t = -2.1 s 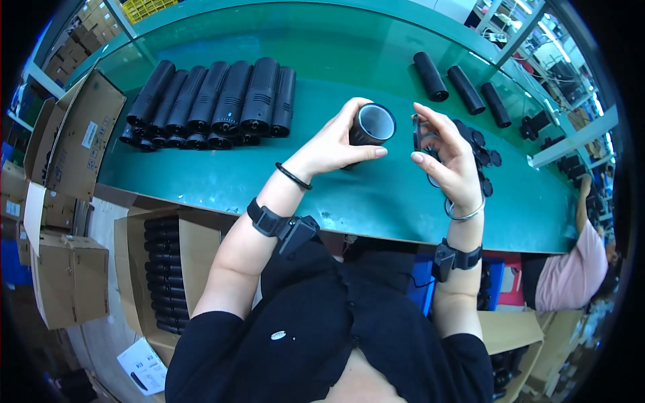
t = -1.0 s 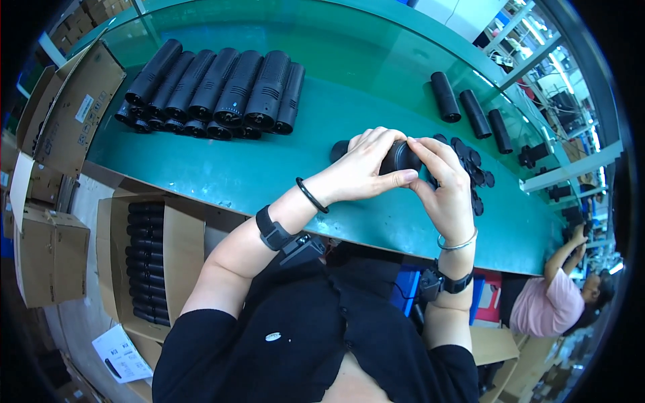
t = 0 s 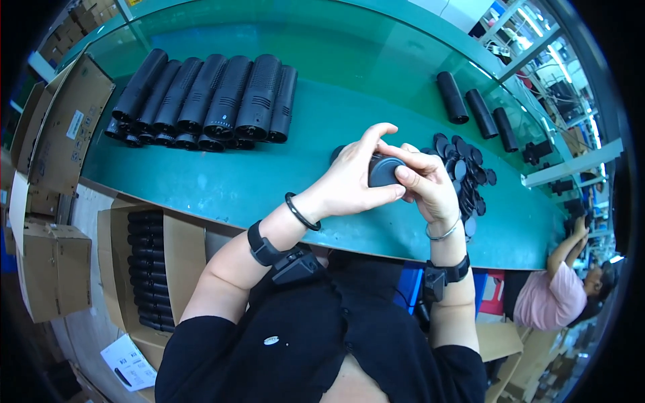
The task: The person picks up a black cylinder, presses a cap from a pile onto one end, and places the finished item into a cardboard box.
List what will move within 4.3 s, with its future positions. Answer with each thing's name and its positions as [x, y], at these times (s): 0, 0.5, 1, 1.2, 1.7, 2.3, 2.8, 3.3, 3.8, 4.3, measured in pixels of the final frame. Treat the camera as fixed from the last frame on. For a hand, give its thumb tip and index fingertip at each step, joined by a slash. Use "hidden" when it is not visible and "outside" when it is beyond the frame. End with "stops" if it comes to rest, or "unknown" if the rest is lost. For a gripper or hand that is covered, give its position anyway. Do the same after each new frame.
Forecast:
black plastic cylinder: [367, 165] [384, 185] [390, 179] [376, 198] [440, 96] [486, 120] stops
round black cap: [387, 174] [378, 158] [367, 151] [335, 131] hidden hidden hidden hidden hidden hidden
black plastic cylinder: [259, 97] [259, 97] [259, 97] [259, 97] [256, 93] [299, 103] [357, 152] [365, 163] [364, 162] [364, 157]
round black cap: hidden hidden hidden hidden hidden hidden hidden hidden [440, 146] [450, 161]
left hand: [399, 192]/[392, 130] [391, 169]/[370, 119] [383, 168]/[373, 115] [345, 134]/[347, 103] [290, 88]/[276, 58] [306, 120]/[300, 41] [369, 167]/[362, 114] [369, 180]/[359, 159] [367, 181]/[359, 167] [369, 170]/[369, 107]
right hand: [396, 169]/[382, 148] [394, 147]/[374, 136] [384, 144]/[365, 133] [374, 171]/[369, 130] [404, 93]/[417, 86] [450, 155]/[456, 134] [443, 175]/[449, 155] [423, 165]/[426, 146] [433, 154]/[437, 132] [476, 169]/[455, 132]

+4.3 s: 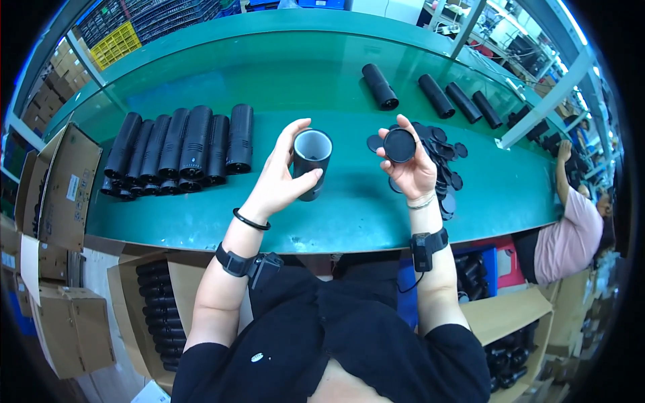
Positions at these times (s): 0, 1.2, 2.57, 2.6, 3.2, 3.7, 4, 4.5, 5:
black plastic cylinder: [311, 163] [305, 169] [268, 176] [267, 174] [262, 172] [335, 95] [366, 80] [356, 84] [356, 84]
round black cap: [399, 145] [354, 155] [350, 175] [350, 174] [329, 170] hidden hidden hidden hidden
black plastic cylinder: [240, 138] [240, 138] [240, 138] [240, 138] [240, 138] [239, 139] [259, 140] [292, 144] [297, 157]
left hand: [320, 173]/[306, 120] [342, 187]/[336, 141] [351, 182]/[339, 140] [353, 183]/[339, 139] [341, 177]/[324, 133] [255, 124]/[245, 115] [260, 124]/[241, 105] [307, 159]/[294, 115] [317, 174]/[299, 135]
right hand: [425, 143]/[397, 117] [357, 178]/[353, 135] [352, 166]/[342, 145] [351, 167]/[340, 147] [345, 164]/[331, 143] [351, 115]/[363, 102] [372, 93]/[384, 76] [374, 153]/[370, 130] [387, 135]/[360, 117]

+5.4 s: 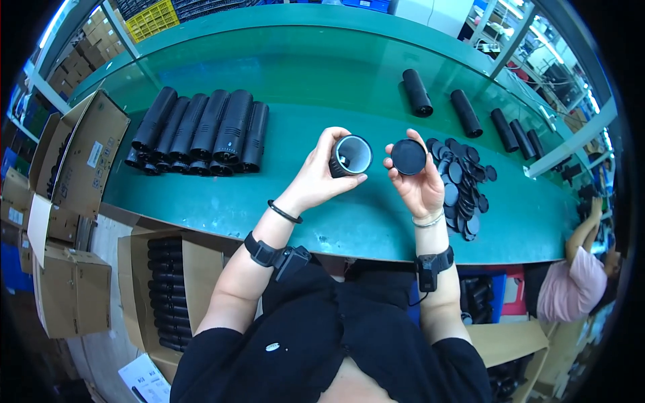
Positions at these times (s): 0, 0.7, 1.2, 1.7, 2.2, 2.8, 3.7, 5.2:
black plastic cylinder: [348, 158] [352, 167] [345, 174] stops
round black cap: [408, 157] [397, 164] [380, 171] [378, 170] [377, 171] [375, 170] [375, 169] [370, 176]
left hand: [364, 178]/[350, 137] [371, 187]/[369, 143] [395, 207]/[377, 151] [390, 188]/[376, 153] [388, 184]/[376, 152] [384, 181]/[372, 152] [384, 183]/[370, 150] [372, 183]/[364, 146]
right hand: [433, 153]/[408, 128] [405, 181]/[405, 140] [390, 192]/[385, 155] [391, 192]/[382, 157] [390, 190]/[381, 156] [381, 191]/[377, 155] [381, 189]/[377, 153] [375, 171]/[369, 147]

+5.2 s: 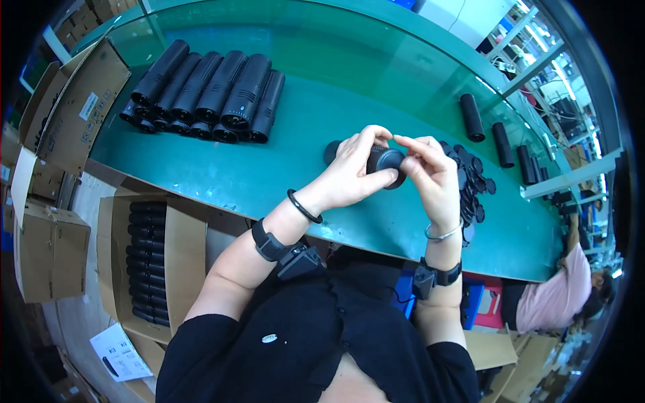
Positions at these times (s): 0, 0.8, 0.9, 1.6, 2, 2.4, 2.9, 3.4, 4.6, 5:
black plastic cylinder: [365, 160] [368, 147] [368, 148] [358, 156] [376, 156] [373, 158] [373, 144] [374, 147] [385, 168] [381, 170]
round black cap: [392, 168] [382, 152] [385, 156] [385, 172] [430, 164] [432, 152] stops
round black cap: hidden hidden hidden hidden hidden [463, 196] [461, 195] [464, 190] [416, 175] [416, 176]
left hand: [391, 175]/[387, 137] [386, 176]/[384, 133] [384, 177]/[387, 134] [371, 182]/[390, 147] [376, 177]/[382, 138] [379, 184]/[380, 138] [382, 162]/[373, 118] [380, 170]/[375, 126] [411, 209]/[410, 150] [417, 200]/[409, 153]
right hand: [397, 164]/[396, 139] [403, 162]/[404, 153] [401, 167]/[404, 155] [394, 185]/[400, 173] [445, 172]/[447, 175] [457, 195]/[465, 184] [451, 201]/[463, 181] [481, 202]/[468, 166] [412, 197]/[421, 157] [414, 196]/[419, 161]

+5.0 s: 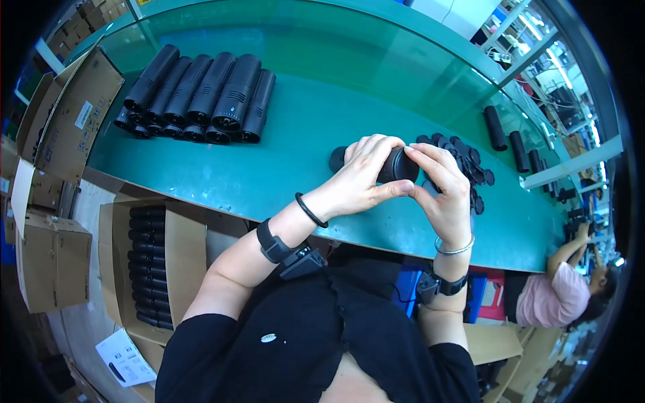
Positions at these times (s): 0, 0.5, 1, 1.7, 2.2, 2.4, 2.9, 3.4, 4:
black plastic cylinder: [371, 162] [386, 159] [473, 191] [445, 189] [419, 90] [454, 100] [480, 110] stops
round black cap: [408, 166] [407, 167] [386, 177] [350, 171] hidden hidden hidden hidden hidden
black plastic cylinder: [237, 92] [237, 92] [237, 92] [237, 92] [237, 92] [238, 82] [245, 88] [339, 139] [348, 144]
left hand: [410, 191]/[401, 144] [409, 183]/[405, 147] [397, 192]/[385, 123] [367, 183]/[354, 121] [312, 129]/[308, 108] [280, 97]/[273, 81] [260, 95]/[260, 36] [356, 153]/[349, 99] [359, 143]/[352, 103]
right hand: [407, 187]/[410, 151] [403, 189]/[406, 152] [388, 176]/[380, 154] [366, 185]/[364, 149] [426, 112]/[439, 100] [452, 108]/[465, 105] [416, 154]/[421, 130] [413, 175]/[415, 159] [466, 242]/[472, 233]

